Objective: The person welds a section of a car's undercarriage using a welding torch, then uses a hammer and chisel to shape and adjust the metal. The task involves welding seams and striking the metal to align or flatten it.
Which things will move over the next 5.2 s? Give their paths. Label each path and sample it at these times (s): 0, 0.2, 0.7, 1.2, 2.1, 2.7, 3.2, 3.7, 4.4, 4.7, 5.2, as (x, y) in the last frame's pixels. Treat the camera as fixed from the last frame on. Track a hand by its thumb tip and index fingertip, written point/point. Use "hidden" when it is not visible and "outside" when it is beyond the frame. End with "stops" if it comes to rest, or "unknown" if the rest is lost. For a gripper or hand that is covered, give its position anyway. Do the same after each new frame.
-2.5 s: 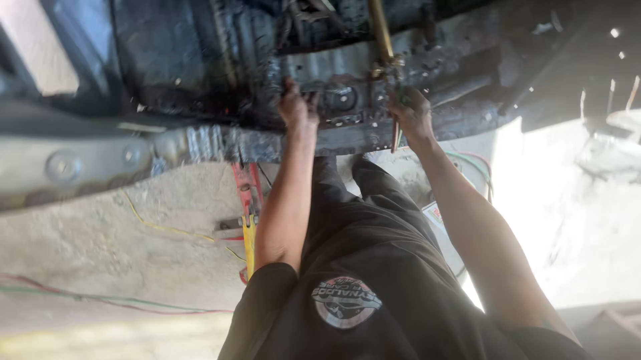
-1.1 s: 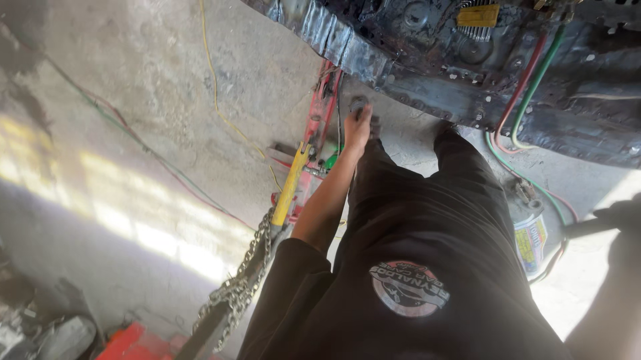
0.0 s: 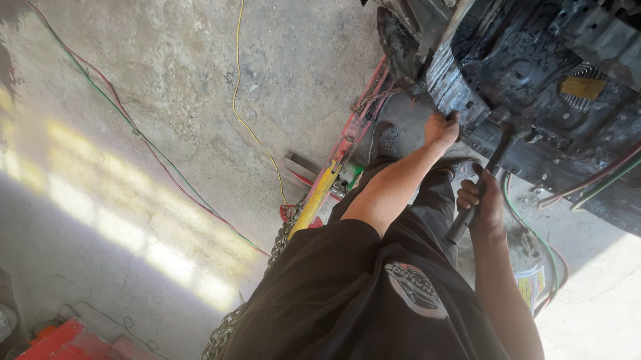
dark steel hammer: (488, 172) (492, 183) (479, 177) (480, 173) (502, 181) (491, 172) (495, 167) (524, 186) (513, 171) (532, 168) (474, 124)
small metal dolly block: (449, 118) (447, 120) (448, 117) (448, 117) (450, 116) (451, 114) (455, 114) (462, 112) (462, 111) (463, 111) hidden
left hand: (462, 104)/(452, 120) (463, 107)/(457, 120) (463, 106)/(457, 126) (461, 106)/(453, 124) (462, 102)/(452, 116) (463, 102)/(453, 115) (465, 101)/(458, 115) (470, 100)/(464, 113) (471, 102)/(468, 112) (473, 101)/(469, 112) (475, 102)/(470, 107)
right hand: (484, 168)/(475, 169) (488, 185)/(482, 188) (471, 178)/(469, 183) (469, 173)/(469, 178) (494, 186)/(491, 189) (481, 177)/(483, 180) (484, 173)/(488, 177) (511, 184)/(515, 190) (500, 173)/(507, 178) (518, 192)/(520, 192) (513, 162)/(516, 134)

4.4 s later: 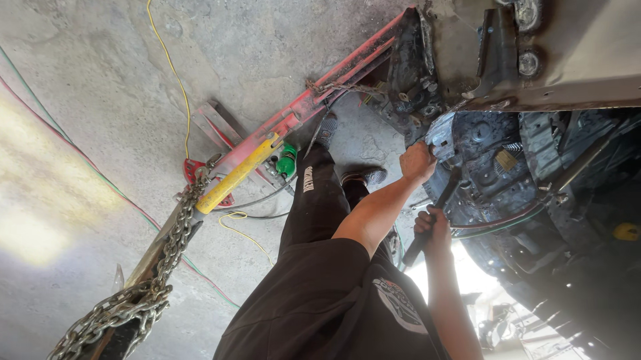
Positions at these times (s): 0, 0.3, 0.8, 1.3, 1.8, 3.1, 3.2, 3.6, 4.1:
dark steel hammer: (439, 208) (455, 213) (466, 181) (524, 107) (485, 113) (498, 46) (450, 94) (437, 83) (369, 156)
left hand: (436, 143)/(428, 150) (438, 144)/(429, 149) (441, 146)/(433, 147) (444, 146)/(437, 150) (444, 148)/(437, 151) (444, 151)/(442, 152) (444, 151)/(443, 152) (449, 150)/(445, 146) (448, 154)/(447, 154)
right hand: (429, 207)/(432, 212) (439, 227)/(441, 227) (484, 224)/(500, 206) (546, 169)/(554, 129) (513, 176)/(513, 129) (532, 92)/(481, 59) (506, 127)/(455, 94) (485, 122)/(434, 94) (420, 155)/(380, 136)

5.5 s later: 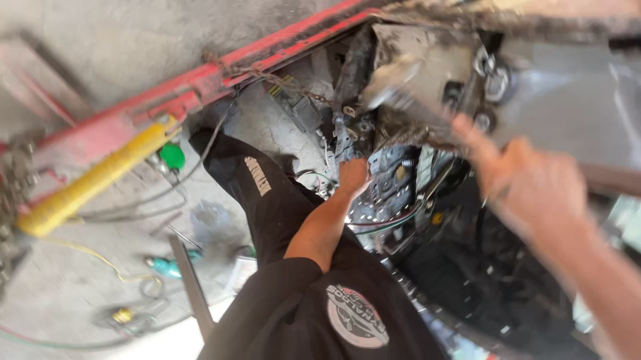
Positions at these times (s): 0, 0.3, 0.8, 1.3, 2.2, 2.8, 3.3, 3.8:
dark steel hammer: (451, 125) (362, 214) (406, 236) (371, 182) (373, 167) (373, 180) stops
small metal dolly block: hidden hidden (345, 166) (304, 157) hidden hidden hidden hidden
left hand: (371, 164)/(367, 161) (371, 167)/(364, 165) (361, 160)/(347, 163) (317, 154)/(309, 158) (294, 159)/(284, 165) (299, 161)/(287, 165) (303, 159)/(289, 155) (308, 158)/(298, 165)
right hand: (491, 155)/(460, 121) (420, 241)/(393, 203) (393, 263)/(391, 259) (350, 203)/(359, 192) (347, 193)/(357, 179) (401, 243)/(401, 237) (404, 218)/(409, 216) (395, 241)/(402, 226)

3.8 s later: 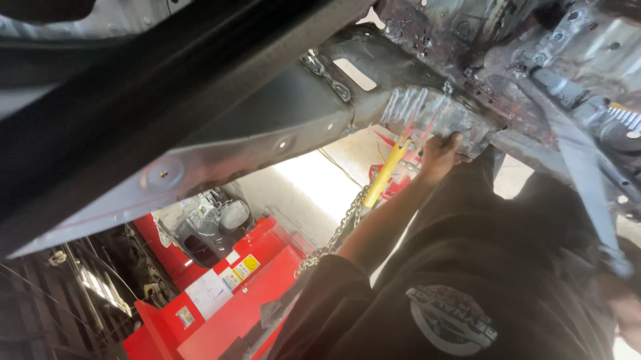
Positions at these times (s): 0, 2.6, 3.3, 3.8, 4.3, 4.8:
dark steel hammer: (576, 125) (576, 125) (576, 91) (527, 226) (509, 194) (494, 185)
small metal dolly block: hidden hidden (492, 109) (481, 116) (461, 114) (469, 124)
left hand: (462, 130)/(464, 140) (468, 128)/(471, 135) (500, 98)/(504, 104) (498, 108)/(502, 114) (480, 103)/(484, 103) (484, 109)/(487, 110)
right hand: (569, 247)/(569, 217) outside (590, 147)/(591, 146) (524, 231)/(523, 228) (498, 200)/(497, 207) (476, 184)/(477, 189)

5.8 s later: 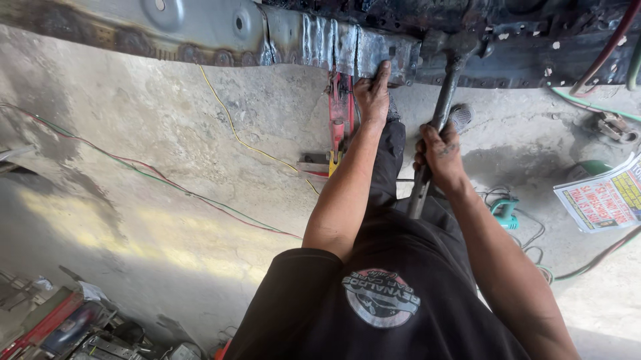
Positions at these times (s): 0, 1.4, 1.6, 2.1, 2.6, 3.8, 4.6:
dark steel hammer: (441, 112) (461, 94) (486, 91) (480, 94) (469, 91) (526, 63) (516, 70)
small metal dolly block: (377, 82) (386, 59) (386, 59) (388, 53) (385, 54) (330, 135) (335, 135)
left hand: (388, 61)/(391, 74) (399, 37)/(402, 65) (401, 33)/(403, 60) (402, 27)/(401, 56) (400, 28)/(401, 57) (338, 118)/(339, 124) (337, 122)/(344, 126)
right hand: (428, 128)/(433, 131) (452, 107)/(456, 104) (472, 103)/(475, 104) (472, 103)/(474, 102) (455, 103)/(459, 98) (526, 64)/(531, 67) (517, 68)/(520, 74)

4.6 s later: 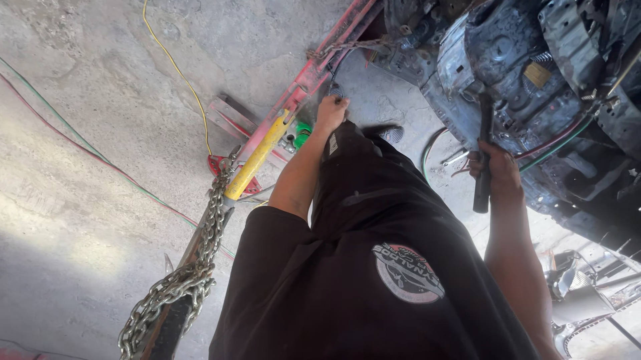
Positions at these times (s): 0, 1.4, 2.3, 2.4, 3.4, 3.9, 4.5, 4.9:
dark steel hammer: (485, 143) (477, 146) (477, 154) (480, 153) (468, 136) (462, 129) (469, 151) (455, 140)
small metal dolly block: (338, 102) (330, 161) (337, 171) (341, 170) hidden hidden hidden hidden
left hand: (352, 93)/(349, 100) (338, 146)/(337, 150) (349, 158)/(346, 163) (355, 157)/(351, 163) (480, 142)/(474, 141) (486, 134)/(483, 142) (491, 159)/(491, 166) (474, 145)/(474, 153)
right hand: (482, 142)/(479, 147) (468, 146)/(470, 145) (470, 154)/(465, 157) (471, 156)/(467, 159) (483, 188)/(482, 175) (480, 170)/(479, 168) (489, 190)/(486, 185) (467, 180)/(467, 173)

